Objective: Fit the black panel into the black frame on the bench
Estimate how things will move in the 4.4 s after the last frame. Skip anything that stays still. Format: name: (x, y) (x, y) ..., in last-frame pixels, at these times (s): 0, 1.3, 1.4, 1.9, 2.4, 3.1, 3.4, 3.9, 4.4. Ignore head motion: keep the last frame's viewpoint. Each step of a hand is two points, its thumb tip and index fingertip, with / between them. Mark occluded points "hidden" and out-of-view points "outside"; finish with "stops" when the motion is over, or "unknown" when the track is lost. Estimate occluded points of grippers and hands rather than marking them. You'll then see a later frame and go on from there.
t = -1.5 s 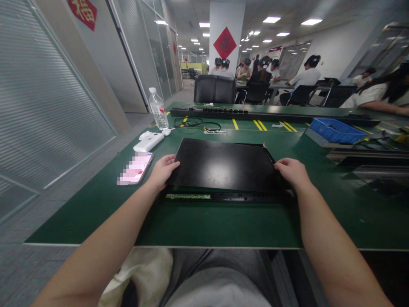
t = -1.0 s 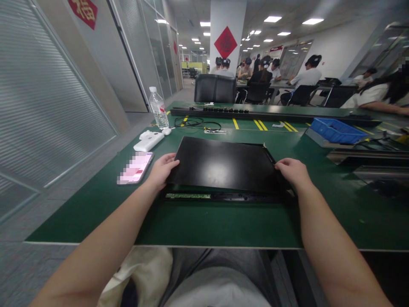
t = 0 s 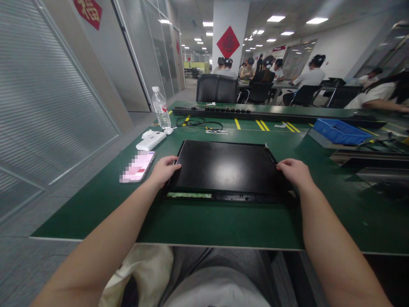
left hand: (182, 166)/(180, 160) (182, 169)/(181, 164) (182, 169)/(181, 165) (182, 169)/(182, 165) (182, 170)/(182, 165) (182, 170)/(183, 168) (181, 170)/(182, 167) (183, 172)/(182, 161) (183, 188)/(187, 173)

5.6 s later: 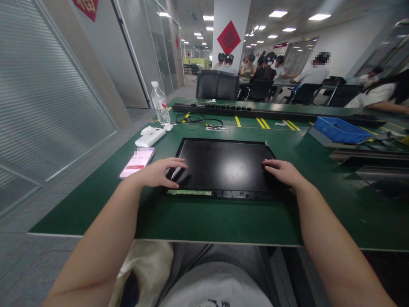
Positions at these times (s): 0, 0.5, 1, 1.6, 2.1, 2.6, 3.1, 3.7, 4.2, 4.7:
left hand: (180, 185)/(187, 168) (179, 167)/(179, 160) (177, 168)/(181, 163) (176, 167)/(181, 162) (174, 166)/(176, 156) (173, 166)/(177, 162) (174, 157)/(177, 149) (175, 155)/(174, 148) (179, 159)/(171, 148) (185, 155)/(183, 150)
right hand: (266, 168)/(261, 165) (278, 166)/(274, 163) unknown

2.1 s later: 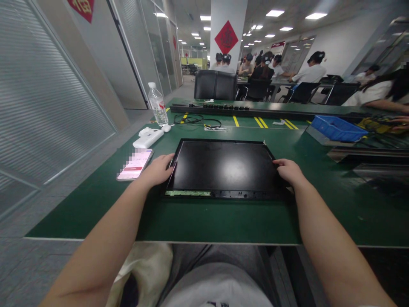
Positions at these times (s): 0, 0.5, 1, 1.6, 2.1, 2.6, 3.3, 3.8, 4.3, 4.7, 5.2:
black flat panel: (224, 165) (222, 166) (221, 161) (221, 160) (222, 160) (220, 160) (221, 160) (222, 162) (222, 161) (222, 154) (230, 149)
left hand: (172, 167)/(174, 157) (171, 167)/(175, 163) (172, 158)/(175, 150) (173, 156)/(172, 149) (177, 160)/(168, 149) (182, 156)/(180, 151) (172, 165)/(179, 151) (180, 161)/(181, 154) (181, 161)/(181, 154) (180, 156)/(181, 145) (161, 142)/(171, 144)
right hand: (278, 171)/(271, 164) (276, 169)/(271, 163) (275, 169)/(271, 163) (275, 168)/(271, 163) (275, 170)/(271, 163) (275, 169)/(270, 163) (275, 169)/(271, 163) (275, 169)/(271, 163) (274, 169)/(271, 163) (273, 160)/(273, 160) (290, 153)/(285, 148)

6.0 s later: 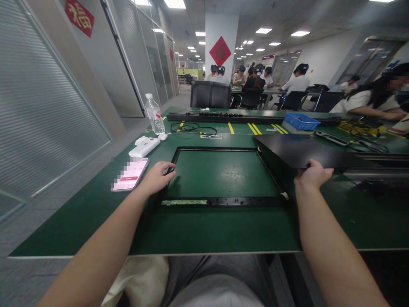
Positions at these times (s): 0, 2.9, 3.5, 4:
black flat panel: (304, 152) (300, 157) (275, 149) (253, 148)
left hand: (176, 172)/(176, 168) (172, 175)/(177, 171) (173, 171)/(175, 164) (166, 157)/(168, 156)
right hand: (307, 161)/(323, 158) (301, 165)/(306, 159) (298, 158)/(302, 155) (296, 157)/(296, 148)

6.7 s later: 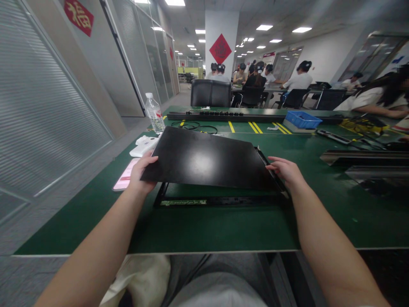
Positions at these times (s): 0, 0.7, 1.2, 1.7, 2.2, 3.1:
black flat panel: (207, 159) (215, 164) stops
left hand: (160, 158)/(162, 148) (171, 163)/(171, 156) (173, 164)/(174, 158) (173, 164)/(174, 158) (174, 164)/(175, 159) (175, 165)/(177, 159)
right hand: (271, 166)/(267, 159) (275, 167)/(272, 163) (276, 167)/(273, 164) stops

